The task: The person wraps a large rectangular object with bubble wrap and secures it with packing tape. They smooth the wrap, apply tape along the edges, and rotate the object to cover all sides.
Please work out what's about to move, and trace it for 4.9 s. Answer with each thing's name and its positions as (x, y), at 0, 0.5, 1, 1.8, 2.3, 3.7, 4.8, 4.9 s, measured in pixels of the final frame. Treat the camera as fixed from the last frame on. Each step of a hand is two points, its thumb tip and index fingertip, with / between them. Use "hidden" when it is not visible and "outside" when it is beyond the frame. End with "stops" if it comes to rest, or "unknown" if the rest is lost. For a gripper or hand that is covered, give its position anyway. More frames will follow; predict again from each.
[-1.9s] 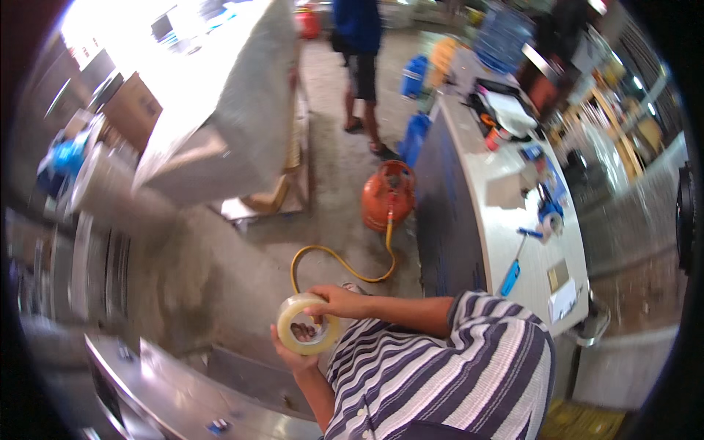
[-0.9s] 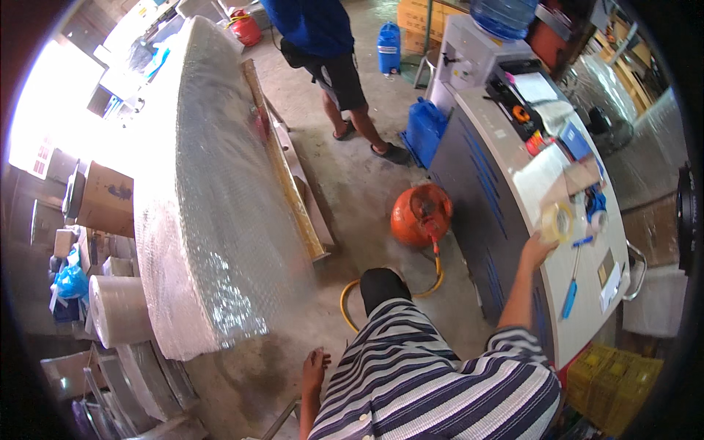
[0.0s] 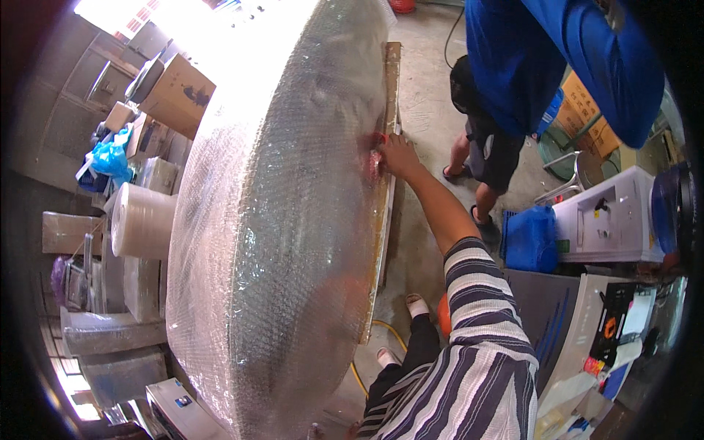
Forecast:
red tape dispenser: (376, 157) (429, 205) outside (171, 412) (134, 336) (145, 307) outside outside
left hand: (362, 412)/(354, 407) (354, 410)/(353, 408) (321, 413)/(323, 410) (177, 407)/(187, 391) (145, 326)/(158, 318) (185, 229)/(195, 207) (269, 348)/(276, 339) (282, 358)/(287, 350)
right hand: (385, 162)/(380, 146) (439, 213)/(440, 205) (418, 403)/(422, 409) (189, 418)/(185, 411) (144, 346)/(144, 334) (157, 302)/(170, 303) outside outside

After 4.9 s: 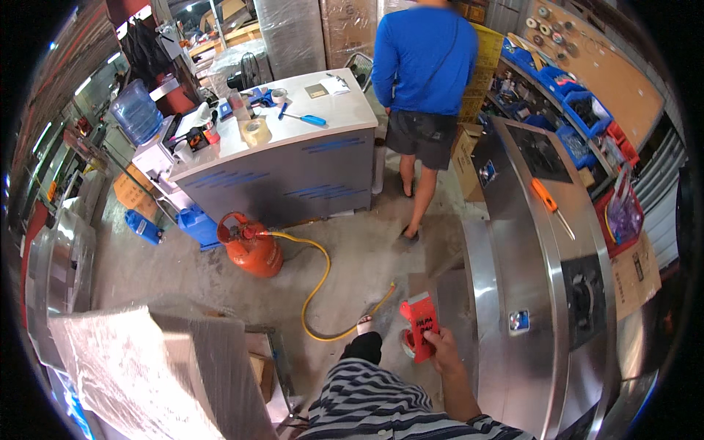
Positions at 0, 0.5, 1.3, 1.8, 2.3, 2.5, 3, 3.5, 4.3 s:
red tape dispenser: (420, 328) (411, 188) (343, 104) (349, 109) (350, 113) (350, 114) (349, 114) (347, 113) (346, 108)
left hand: (318, 387)/(314, 386) (285, 283)/(282, 285) (297, 133)/(290, 131) (301, 131)/(297, 133) (301, 133)/(299, 137) (302, 142)/(299, 148) (309, 129)/(305, 134) (312, 128)/(308, 133) (302, 130)/(298, 133)
right hand: (424, 332)/(420, 325) (413, 191)/(409, 189) (344, 110)/(347, 105) (344, 115)/(359, 105) stops

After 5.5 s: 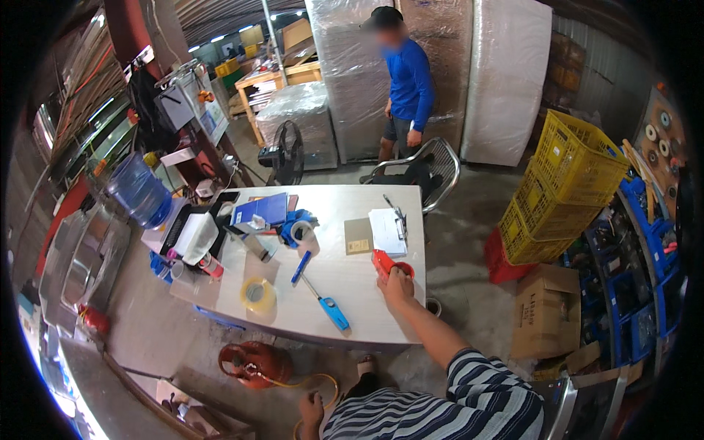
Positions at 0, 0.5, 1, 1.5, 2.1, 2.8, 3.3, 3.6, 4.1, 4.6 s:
red tape dispenser: (391, 267) (380, 274) (262, 433) outside hidden hidden hidden hidden hidden hidden
left hand: (317, 394)/(316, 393) outside outside unknown
right hand: (378, 280)/(392, 272) (373, 287)/(385, 279) (268, 434)/(253, 431) outside unknown

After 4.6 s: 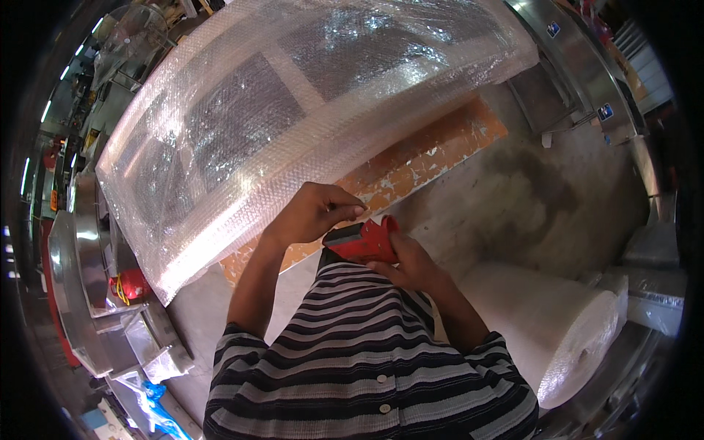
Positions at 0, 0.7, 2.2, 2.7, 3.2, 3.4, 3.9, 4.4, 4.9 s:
red tape dispenser: (363, 241) (347, 177) (359, 204) (361, 200) (364, 207) (364, 207) (369, 199) (375, 217) (398, 263)
left hand: (358, 212)/(360, 208) (319, 108)/(319, 102) (316, 109)/(316, 87) (316, 108)/(316, 86) (318, 107)/(317, 85) (318, 108)/(317, 85) (321, 107)/(319, 86) (318, 107)/(316, 85) (340, 148)/(344, 119)
right hand: (372, 268)/(379, 229) (349, 184)/(355, 183) (358, 199)/(367, 213) (356, 194)/(377, 209) (358, 200)/(375, 214) (360, 199)/(372, 215) (361, 191)/(385, 205) (365, 212)/(386, 214) (398, 256)/(405, 271)

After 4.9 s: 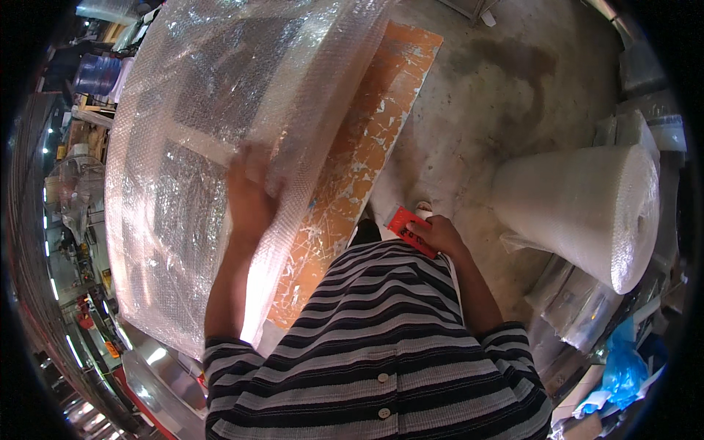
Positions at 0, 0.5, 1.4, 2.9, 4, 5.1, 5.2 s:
red tape dispenser: (412, 231) (432, 217) (316, 318) (287, 296) (303, 288) (303, 294) (303, 294)
left hand: (282, 176)/(265, 148) (340, 236)/(333, 215) (280, 320)/(287, 314) (214, 284)/(199, 270) stops
right hand: (408, 226)/(425, 233) (432, 212)/(443, 221) (322, 328)/(316, 296) (283, 299)/(293, 292) (297, 290)/(318, 284) (294, 292)/(315, 292) (293, 293)/(315, 292)

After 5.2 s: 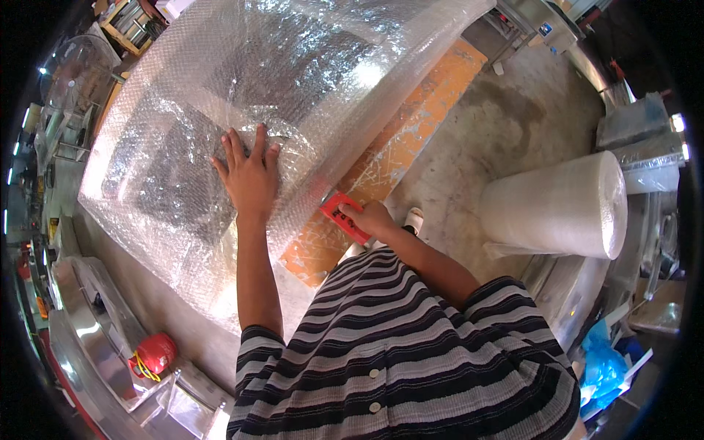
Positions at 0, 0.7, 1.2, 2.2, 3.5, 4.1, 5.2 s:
red tape dispenser: (347, 216) (349, 199) (352, 205) (379, 223) (523, 112) (509, 49) (469, 36)
left hand: (272, 144)/(258, 124) (273, 142)/(259, 122) (271, 141)/(258, 121) (269, 142)/(256, 120) (454, 16)/outside (504, 26)/(501, 28) outside
right hand: (339, 208)/(356, 218) (341, 199)/(359, 193) (342, 202)/(362, 201) (372, 223)/(394, 218) (525, 109)/(525, 120) (514, 55)/(510, 48) (474, 33)/(474, 43)

